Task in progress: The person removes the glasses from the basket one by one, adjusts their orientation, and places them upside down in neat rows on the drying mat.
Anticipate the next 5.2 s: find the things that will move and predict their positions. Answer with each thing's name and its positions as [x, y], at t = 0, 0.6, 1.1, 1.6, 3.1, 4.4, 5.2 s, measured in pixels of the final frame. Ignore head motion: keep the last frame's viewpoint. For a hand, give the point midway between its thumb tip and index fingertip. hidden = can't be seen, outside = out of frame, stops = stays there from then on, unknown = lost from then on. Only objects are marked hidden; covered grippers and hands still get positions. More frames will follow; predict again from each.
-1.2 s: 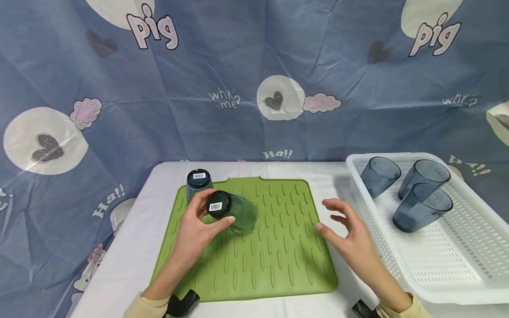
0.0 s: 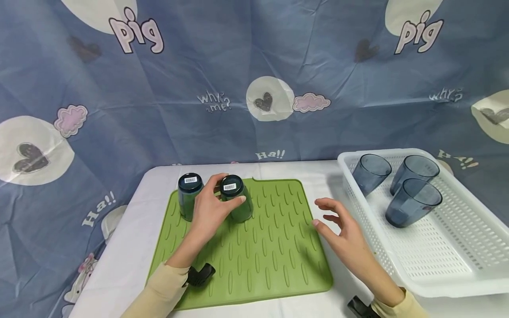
left hand: [231, 186] [236, 181] [239, 179] [236, 180] [230, 219] [229, 228] [232, 233]
right hand: [310, 211] [310, 211] [310, 212] [309, 212] [309, 212] [334, 212] [407, 195]

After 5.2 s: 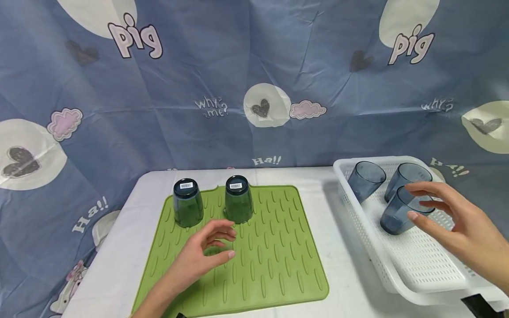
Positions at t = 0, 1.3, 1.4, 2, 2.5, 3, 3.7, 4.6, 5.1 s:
blue translucent glass: [406, 210] [406, 210] [407, 211] [407, 211] [407, 209] [415, 197] [418, 189] [392, 191] [364, 196]
right hand: [400, 201] [405, 197] [404, 198] [403, 199] [404, 196] [416, 185] [431, 179] [420, 186] [392, 192]

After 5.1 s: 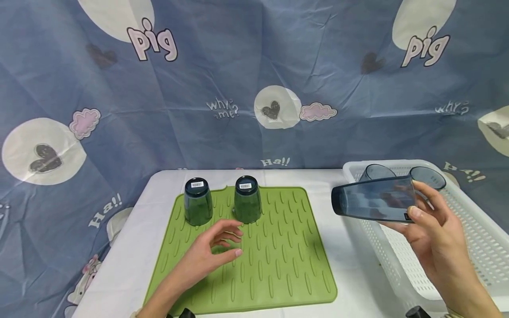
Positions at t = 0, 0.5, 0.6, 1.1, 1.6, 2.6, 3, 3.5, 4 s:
blue translucent glass: [375, 199] [354, 202] [350, 202] [328, 211] [308, 222] [279, 246] stops
left hand: [237, 236] [236, 236] [236, 236] [236, 235] [237, 234] [255, 248] [257, 249] [256, 249] [253, 247]
right hand: [404, 195] [380, 198] [376, 199] [353, 208] [330, 219] [301, 240] stops

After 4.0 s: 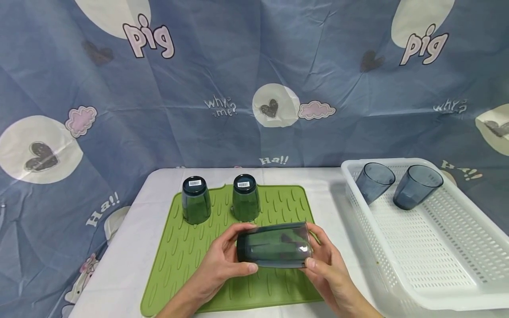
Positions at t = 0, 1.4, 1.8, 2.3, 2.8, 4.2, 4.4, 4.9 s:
blue translucent glass: [274, 246] [263, 237] [260, 233] [256, 232] [268, 226] [290, 197] stops
left hand: [251, 246] [236, 231] [234, 227] [239, 226] [258, 217] [289, 183] stops
right hand: [297, 241] [311, 231] [307, 233] [310, 229] [315, 225] [322, 219] stops

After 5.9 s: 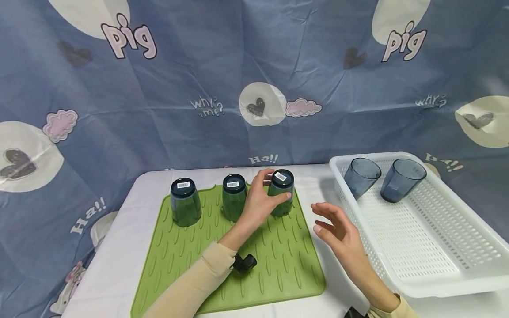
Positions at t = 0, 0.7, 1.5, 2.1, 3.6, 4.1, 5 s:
left hand: [277, 181] [273, 200] [244, 216] [242, 230] [241, 238] [242, 240] [247, 248]
right hand: [311, 216] [310, 217] [308, 219] [309, 218] [384, 188] [400, 165] [399, 168]

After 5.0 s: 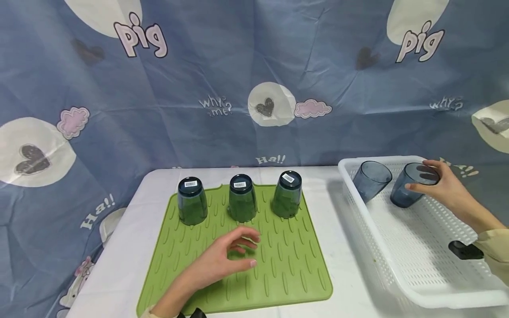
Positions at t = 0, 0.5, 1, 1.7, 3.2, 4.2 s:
blue translucent glass: [414, 185] [413, 185] [415, 186] [430, 177] [399, 188] [354, 205]
right hand: [411, 172] [410, 173] [412, 173] [428, 164] [416, 179] [377, 200]

